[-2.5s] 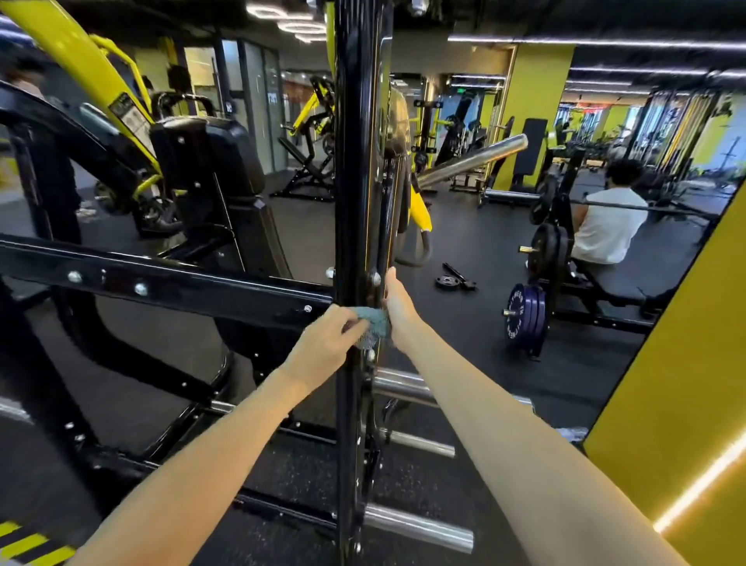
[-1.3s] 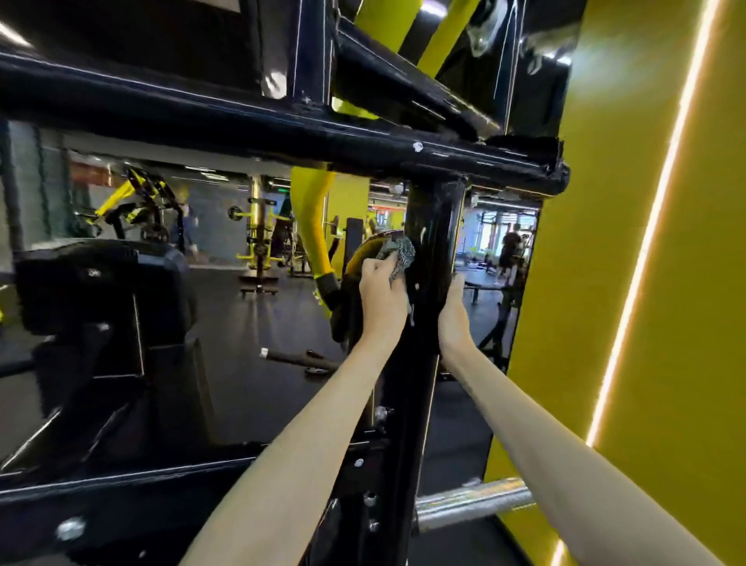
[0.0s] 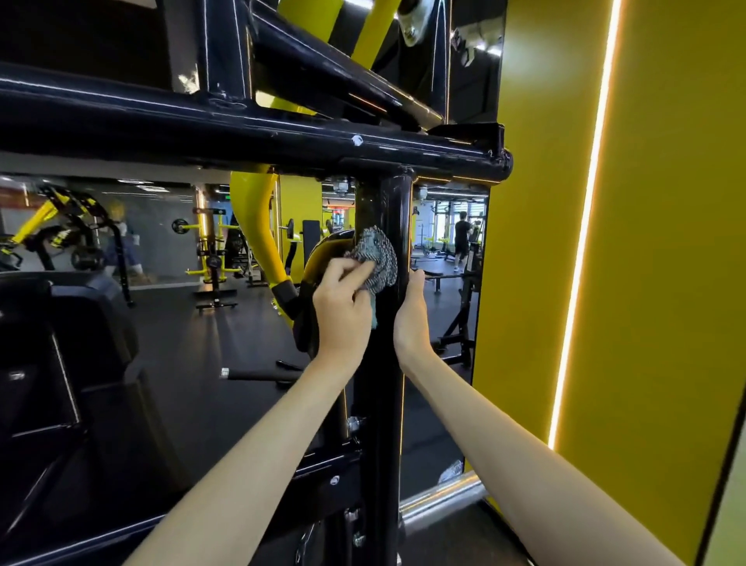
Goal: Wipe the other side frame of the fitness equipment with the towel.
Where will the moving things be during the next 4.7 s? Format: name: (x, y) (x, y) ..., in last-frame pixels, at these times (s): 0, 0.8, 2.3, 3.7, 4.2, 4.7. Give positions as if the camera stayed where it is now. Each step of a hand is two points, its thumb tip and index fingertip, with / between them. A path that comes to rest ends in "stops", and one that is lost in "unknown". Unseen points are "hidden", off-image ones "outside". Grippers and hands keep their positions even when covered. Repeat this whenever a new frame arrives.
blue-grey mesh towel: (377, 259) (367, 227) (367, 291) (364, 338) (370, 291) (382, 275)
left hand: (354, 288)/(365, 261) (343, 250)/(353, 223) (358, 314)/(364, 286) (357, 356)/(364, 342) (357, 320)/(363, 296) (353, 291)/(370, 275)
right hand: (408, 273)/(377, 271) (408, 265)/(383, 266) (412, 270)/(397, 276) (401, 285)/(381, 296) (404, 279)/(385, 294) (409, 283)/(391, 293)

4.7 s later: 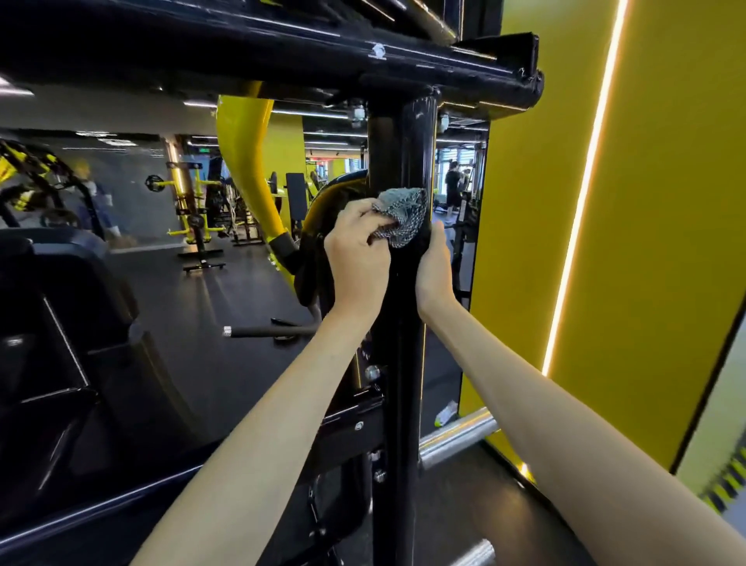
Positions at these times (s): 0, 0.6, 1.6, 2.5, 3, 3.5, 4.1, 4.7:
blue-grey mesh towel: (402, 216) (401, 283) (371, 349) (434, 450) (426, 481) (413, 498) (424, 408) (428, 388)
left hand: (371, 234)/(389, 216) (379, 300)/(395, 285) (351, 356)/(371, 340) (427, 477)/(435, 463) (412, 515)/(420, 489) (408, 515)/(408, 502) (419, 424)/(416, 410) (430, 395)/(414, 384)
right hand: (428, 225)/(405, 237) (425, 225)/(396, 238) (425, 229)/(404, 233) (444, 371)/(441, 365) (445, 505)/(432, 505) (441, 535)/(428, 531) (432, 445)/(421, 453) (440, 414)/(426, 404)

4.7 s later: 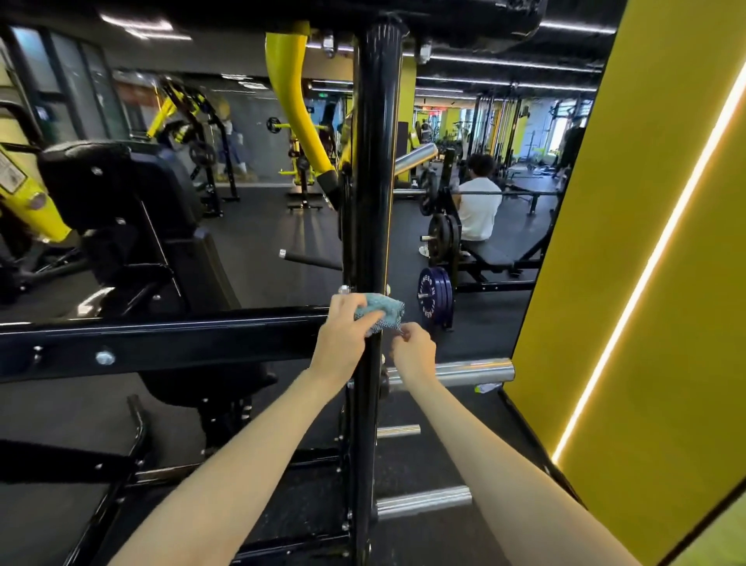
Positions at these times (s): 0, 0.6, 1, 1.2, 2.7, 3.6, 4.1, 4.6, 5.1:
blue-grey mesh towel: (382, 312) (354, 277) (416, 205) (401, 299) (379, 427) (344, 437) (343, 437) (342, 423) (343, 428)
left hand: (379, 316)/(373, 307) (330, 297)/(352, 279) (397, 229)/(414, 213) (389, 325)/(401, 312) (381, 439)/(379, 423) (344, 452)/(344, 434) (349, 437)/(354, 430) (348, 417)/(355, 433) (346, 434)/(355, 434)
right hand: (398, 341)/(391, 331) (402, 319)/(391, 302) (404, 302)/(396, 289) (414, 327)/(401, 317) (407, 460)/(391, 457) (371, 423)/(357, 430) (373, 424)/(357, 435) (373, 425)/(357, 431) (373, 434)/(361, 443)

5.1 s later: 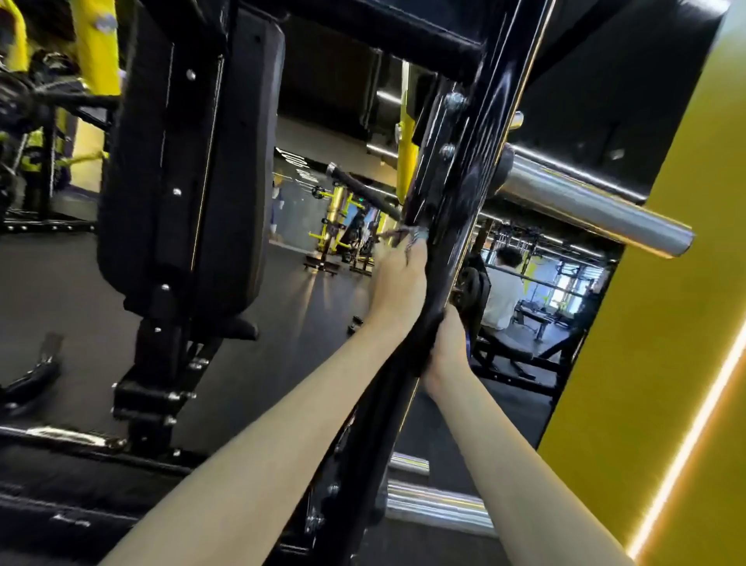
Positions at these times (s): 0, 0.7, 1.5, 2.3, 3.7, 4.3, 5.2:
blue-grey mesh towel: (408, 236) (359, 376) (362, 430) (437, 310) (393, 452) outside (354, 561)
left hand: (411, 243)/(419, 265) (359, 383)/(368, 394) (354, 404)/(362, 418) (398, 335)/(443, 307) (367, 463)/(393, 442) outside outside/(352, 554)
right hand: (435, 303)/(414, 307) (430, 331)/(404, 335) (408, 373)/(373, 385) (408, 370)/(378, 385) (394, 529)/(378, 544) outside (379, 565)/(350, 557)

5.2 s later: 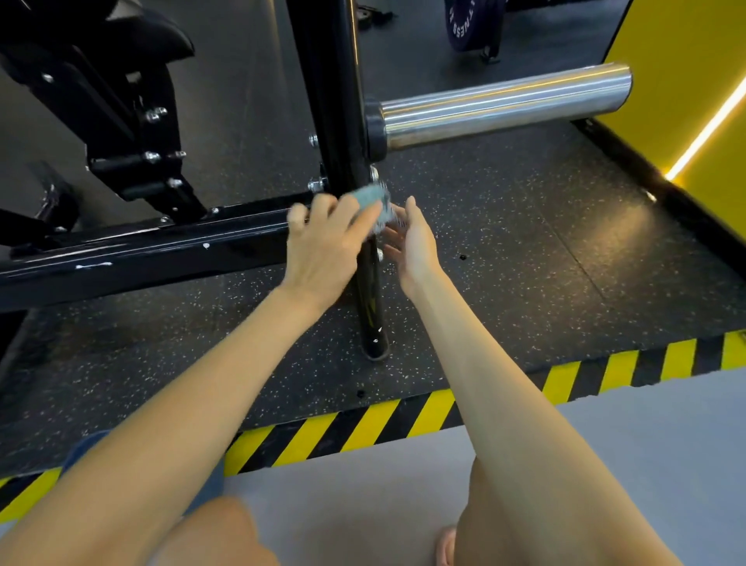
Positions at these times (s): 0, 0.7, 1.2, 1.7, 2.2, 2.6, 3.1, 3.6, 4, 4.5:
blue-grey mesh towel: (371, 203) (372, 226) (366, 254) (386, 150) (348, 285) (333, 304) (320, 320) (325, 333) (317, 322) (347, 195)
left hand: (347, 220)/(367, 199) (345, 242)/(372, 221) (355, 272)/(368, 248) (381, 166)/(386, 148) (346, 271)/(357, 264) (327, 288)/(338, 282) (293, 315)/(303, 303) (309, 351)/(314, 298) (303, 320)/(301, 314) (344, 208)/(327, 162)
right hand: (406, 203)/(373, 208) (414, 196)/(383, 199) (427, 198)/(394, 202) (416, 205)/(388, 210) (397, 264)/(379, 268) (331, 303)/(338, 312) (339, 316)/(330, 310) (343, 338)/(336, 314) (334, 317)/(340, 314) (375, 239)/(384, 226)

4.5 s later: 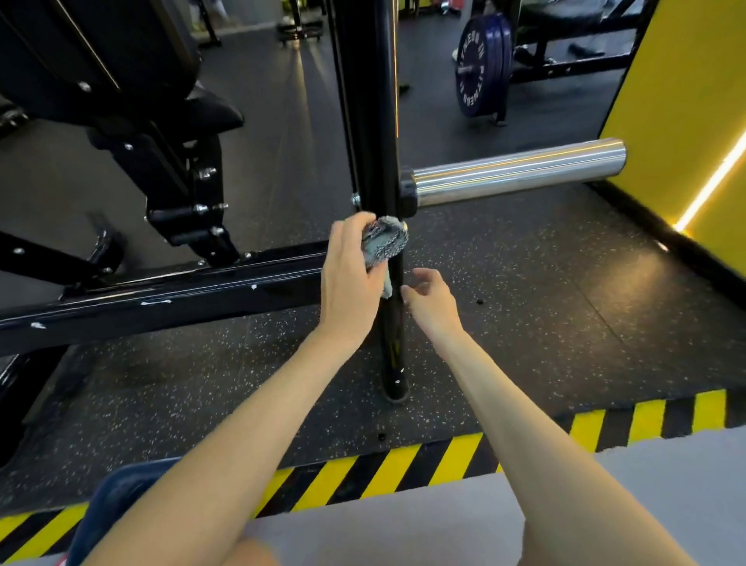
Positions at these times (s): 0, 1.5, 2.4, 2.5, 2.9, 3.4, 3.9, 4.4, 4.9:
blue-grey mesh towel: (384, 244) (394, 236) (386, 324) (384, 321) (383, 317) (385, 315) (393, 374) (389, 384) (395, 361)
left hand: (380, 255)/(369, 217) (387, 251)/(399, 226) (402, 320)/(408, 314) (402, 323)/(410, 318) (403, 318)/(406, 317) (401, 319)/(409, 312) (393, 389)/(407, 373) (399, 394)/(405, 386) (407, 365)/(410, 360)
right hand: (403, 282)/(411, 271) (423, 268)/(412, 260) (427, 340)/(410, 332) (421, 337)/(405, 331) (417, 333)/(399, 326) (418, 337)/(400, 327) (418, 357)/(401, 347) (419, 377)/(407, 370) (421, 377)/(408, 375)

